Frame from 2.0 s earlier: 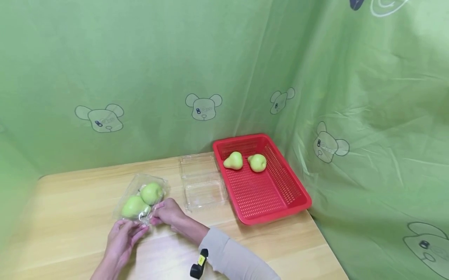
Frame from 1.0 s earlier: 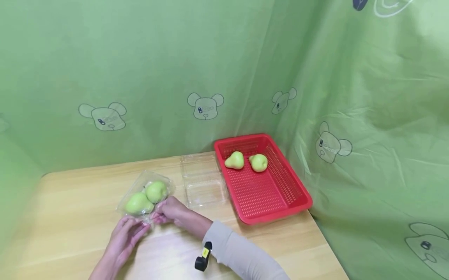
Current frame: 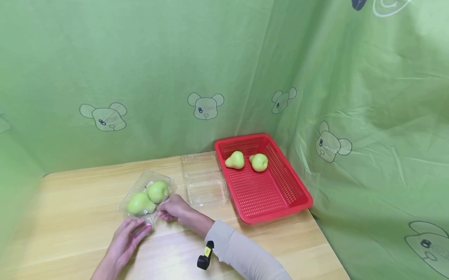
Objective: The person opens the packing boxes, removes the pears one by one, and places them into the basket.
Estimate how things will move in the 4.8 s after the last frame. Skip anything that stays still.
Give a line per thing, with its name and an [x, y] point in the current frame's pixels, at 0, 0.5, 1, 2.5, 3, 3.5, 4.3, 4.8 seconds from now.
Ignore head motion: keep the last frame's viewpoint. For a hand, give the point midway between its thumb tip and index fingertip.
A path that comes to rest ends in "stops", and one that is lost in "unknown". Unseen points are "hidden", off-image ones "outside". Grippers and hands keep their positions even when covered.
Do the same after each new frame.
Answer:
green pear: [158, 192] [156, 193] [154, 193] [154, 196] [152, 198] [151, 198] [150, 200] [150, 203]
green pear: [140, 204] [137, 204] [135, 203] [132, 196] stops
left hand: [152, 218] [150, 218] [146, 219] [151, 211] [154, 209] [153, 208] [150, 211] [150, 211]
right hand: [170, 210] [176, 198] [179, 192] [171, 203] [168, 208] [166, 210] [177, 203] [178, 203]

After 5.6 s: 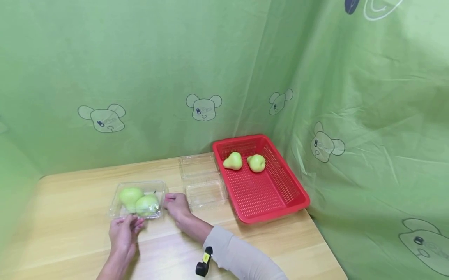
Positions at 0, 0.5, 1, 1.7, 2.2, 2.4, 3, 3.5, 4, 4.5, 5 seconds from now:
left hand: [147, 213] [142, 215] [143, 215] [144, 215] [145, 216] [145, 217] [145, 221] [136, 216] [134, 216] stops

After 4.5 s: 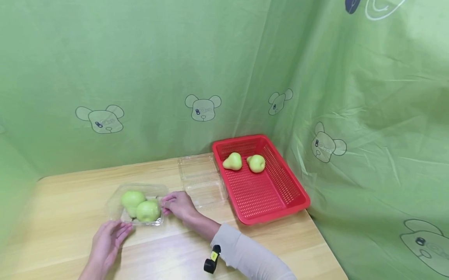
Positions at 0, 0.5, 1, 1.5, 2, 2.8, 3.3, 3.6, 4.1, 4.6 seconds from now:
clear plastic clamshell box: [140, 205] [138, 203] [140, 203] [142, 199] [144, 195] [146, 194] stops
right hand: [174, 202] [174, 195] [174, 185] [175, 177] [177, 166] [182, 170] [179, 183] [180, 185] [183, 189] [184, 193]

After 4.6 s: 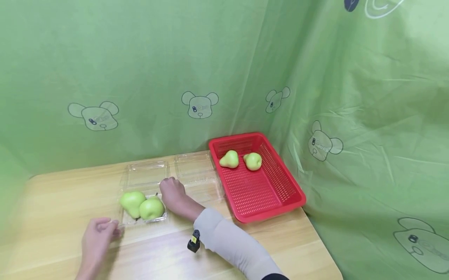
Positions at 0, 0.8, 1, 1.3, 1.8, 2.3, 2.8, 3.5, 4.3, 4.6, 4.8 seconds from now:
clear plastic clamshell box: [145, 193] [144, 193] [144, 193] [146, 192] [149, 190] [151, 189] stops
green pear: [152, 208] [152, 208] [152, 208] [154, 206] [157, 203] stops
green pear: [133, 203] [133, 203] [133, 203] [135, 202] [137, 199] [141, 197] stops
left hand: [126, 218] [126, 215] [127, 213] [131, 211] [134, 209] [137, 207] [140, 206] [138, 205] [140, 207] stops
right hand: [180, 192] [181, 192] [181, 190] [183, 189] [186, 188] [189, 186] [190, 186] [185, 185] [172, 196] [175, 200] [175, 201]

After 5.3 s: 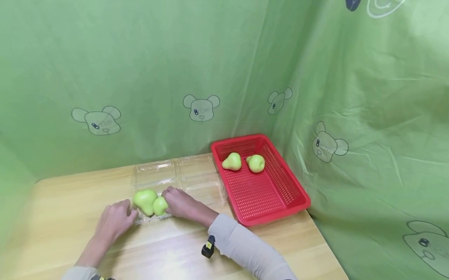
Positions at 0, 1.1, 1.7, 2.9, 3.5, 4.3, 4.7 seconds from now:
green pear: [162, 205] [167, 196] [178, 185] [218, 163] [231, 163] [249, 174] [259, 179]
right hand: [178, 203] [180, 192] [193, 181] [231, 160] [243, 161] [261, 171] [270, 177]

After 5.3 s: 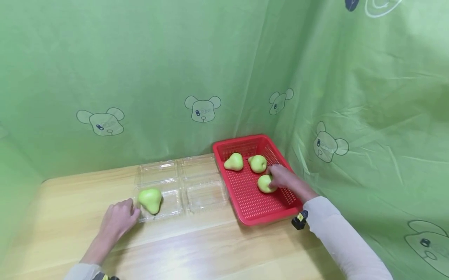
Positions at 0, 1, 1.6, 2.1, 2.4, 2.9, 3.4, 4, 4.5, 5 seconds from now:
right hand: [278, 181] [282, 176] [265, 164] [240, 160] [219, 164] [198, 172] [181, 179] [168, 188] [165, 193] [164, 196]

